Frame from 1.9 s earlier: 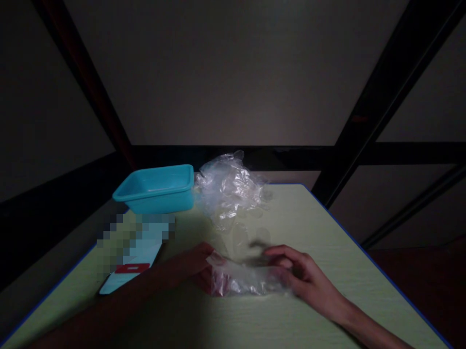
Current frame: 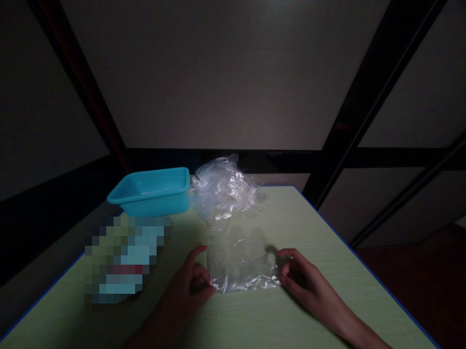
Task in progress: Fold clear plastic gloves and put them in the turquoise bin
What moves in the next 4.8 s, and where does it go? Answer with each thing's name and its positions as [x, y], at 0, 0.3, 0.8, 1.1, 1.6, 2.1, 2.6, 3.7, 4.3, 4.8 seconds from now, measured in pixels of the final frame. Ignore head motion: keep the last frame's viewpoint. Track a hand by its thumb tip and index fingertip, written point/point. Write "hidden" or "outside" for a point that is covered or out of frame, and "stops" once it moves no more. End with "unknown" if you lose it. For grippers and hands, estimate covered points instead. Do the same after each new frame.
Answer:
clear plastic glove: [242, 264] [243, 265] [241, 266] [240, 263] [240, 264] [243, 265] [243, 271] [239, 276] stops
left hand: [211, 286]/[208, 249] [211, 284]/[209, 250] [208, 292]/[214, 258] outside/[241, 283] outside/[242, 287] outside/[242, 288] outside/[240, 296] [223, 290]/[228, 254] [219, 292]/[228, 253] [224, 289]/[241, 256]
right hand: [279, 274]/[275, 258] [280, 276]/[274, 258] [282, 290]/[269, 274] outside/[241, 285] outside/[239, 290] outside/[257, 285] outside/[273, 298] [252, 295]/[248, 252] [253, 296]/[247, 251] [250, 339]/[231, 276]

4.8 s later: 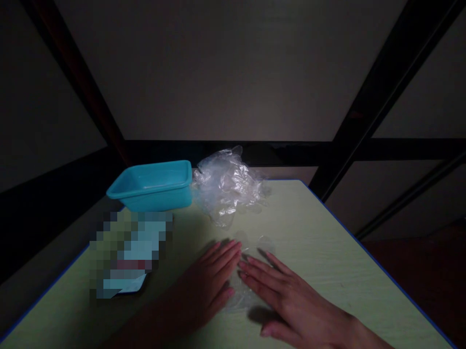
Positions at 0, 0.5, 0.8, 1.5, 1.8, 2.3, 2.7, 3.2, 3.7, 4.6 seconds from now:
clear plastic glove: [243, 275] [244, 275] [244, 275] [245, 275] [243, 276] [243, 273] [243, 274] [246, 267] [256, 305] [235, 291]
left hand: [229, 287]/[247, 254] [231, 286]/[246, 257] [229, 286]/[241, 252] [228, 293]/[240, 251] [214, 299]/[230, 282] [219, 314]/[233, 290] [218, 310]/[234, 286] [218, 287]/[227, 290] [221, 292]/[224, 295] [214, 261]/[202, 269]
right hand: [258, 341]/[237, 275] outside/[235, 285] outside/[235, 286] [257, 301]/[248, 255] [272, 323]/[257, 293] [280, 315]/[270, 308] [276, 301]/[270, 305] [281, 278]/[272, 284] [283, 266]/[289, 275] [267, 267]/[266, 249]

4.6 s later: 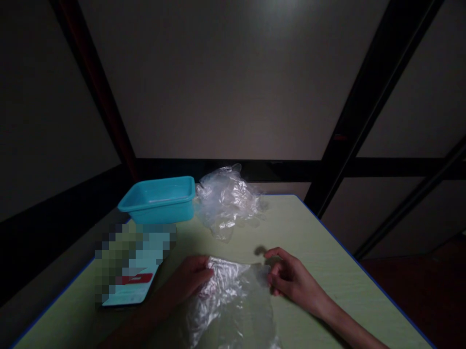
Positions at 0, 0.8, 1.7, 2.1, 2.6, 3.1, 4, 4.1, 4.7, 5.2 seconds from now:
clear plastic glove: [234, 302] [225, 301] [231, 301] [239, 280] [237, 277] [237, 274] [238, 285] [239, 287] [241, 292] [242, 297]
left hand: [215, 272]/[203, 280] [212, 261]/[203, 267] [220, 265]/[227, 245] [237, 244]/[248, 228] [226, 244]/[224, 231] [213, 269]/[215, 236] [208, 270]/[216, 244] [208, 272]/[215, 247] [216, 289]/[221, 297] [223, 295]/[227, 301]
right hand: [264, 278]/[264, 262] [266, 284]/[257, 280] [241, 264]/[233, 246] [251, 264]/[246, 232] [252, 260]/[249, 233] [251, 259]/[252, 233] [256, 265]/[252, 251] [257, 264]/[257, 266] [265, 282]/[263, 291] [268, 286]/[268, 296]

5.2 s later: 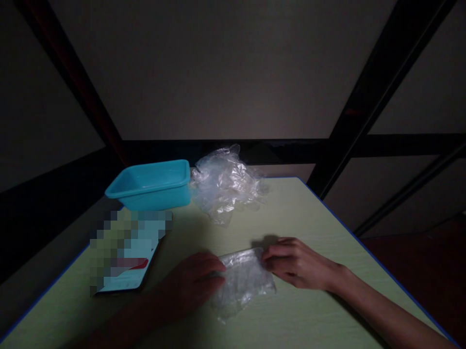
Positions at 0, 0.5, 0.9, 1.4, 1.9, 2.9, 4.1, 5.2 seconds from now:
clear plastic glove: [242, 281] [242, 280] [239, 281] [238, 280] [244, 282] [246, 278] [244, 281] [253, 262]
left hand: [221, 281]/[226, 285] [219, 284]/[231, 280] [218, 283]/[231, 280] [201, 284]/[219, 283] [243, 266]/[248, 237] [249, 292]/[246, 249] [200, 260]/[206, 241] [202, 261]/[206, 242]
right hand: [269, 270]/[269, 279] [271, 268]/[267, 276] [256, 274]/[239, 250] [255, 308]/[240, 255] [254, 321]/[240, 253] [254, 321]/[241, 251] [263, 268]/[257, 250] [276, 261]/[266, 249]

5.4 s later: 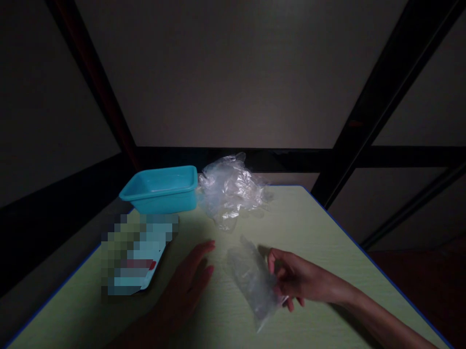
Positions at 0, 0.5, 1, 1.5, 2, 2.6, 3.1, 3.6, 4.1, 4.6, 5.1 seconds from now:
left hand: [208, 265]/[213, 247] outside/[259, 309] outside/[266, 328] outside/[264, 335] outside/[260, 321] outside/[254, 320] outside/[255, 317] [265, 348]/[256, 313] [252, 330]/[260, 308] [243, 301]/[258, 310] [243, 315]/[258, 296]
right hand: [279, 297]/[270, 275] [271, 296]/[254, 266] [277, 323]/[248, 267] [281, 321]/[276, 315] [283, 324]/[279, 323] [281, 320]/[284, 324] [276, 314]/[286, 325] [282, 309]/[287, 323] [289, 300]/[282, 307] [279, 331]/[258, 287] [274, 299]/[253, 286]

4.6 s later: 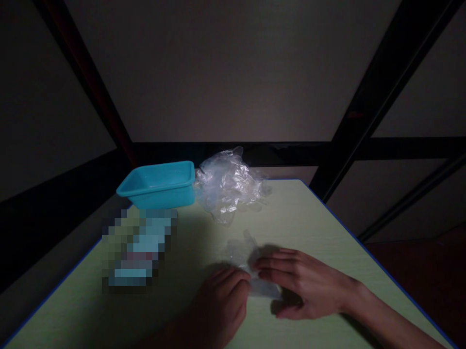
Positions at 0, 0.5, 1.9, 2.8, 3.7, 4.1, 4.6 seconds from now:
clear plastic glove: [250, 269] [248, 267] [250, 263] [249, 262] [246, 257] stops
left hand: [240, 290]/[254, 298] [240, 303]/[254, 285] [245, 280]/[248, 286] [241, 257]/[233, 272] unknown
right hand: [275, 317]/[254, 277] [270, 287]/[250, 276] [268, 284]/[253, 277] [257, 248]/[272, 264] [254, 241]/[258, 253] [255, 241]/[256, 252] [257, 242]/[254, 245]

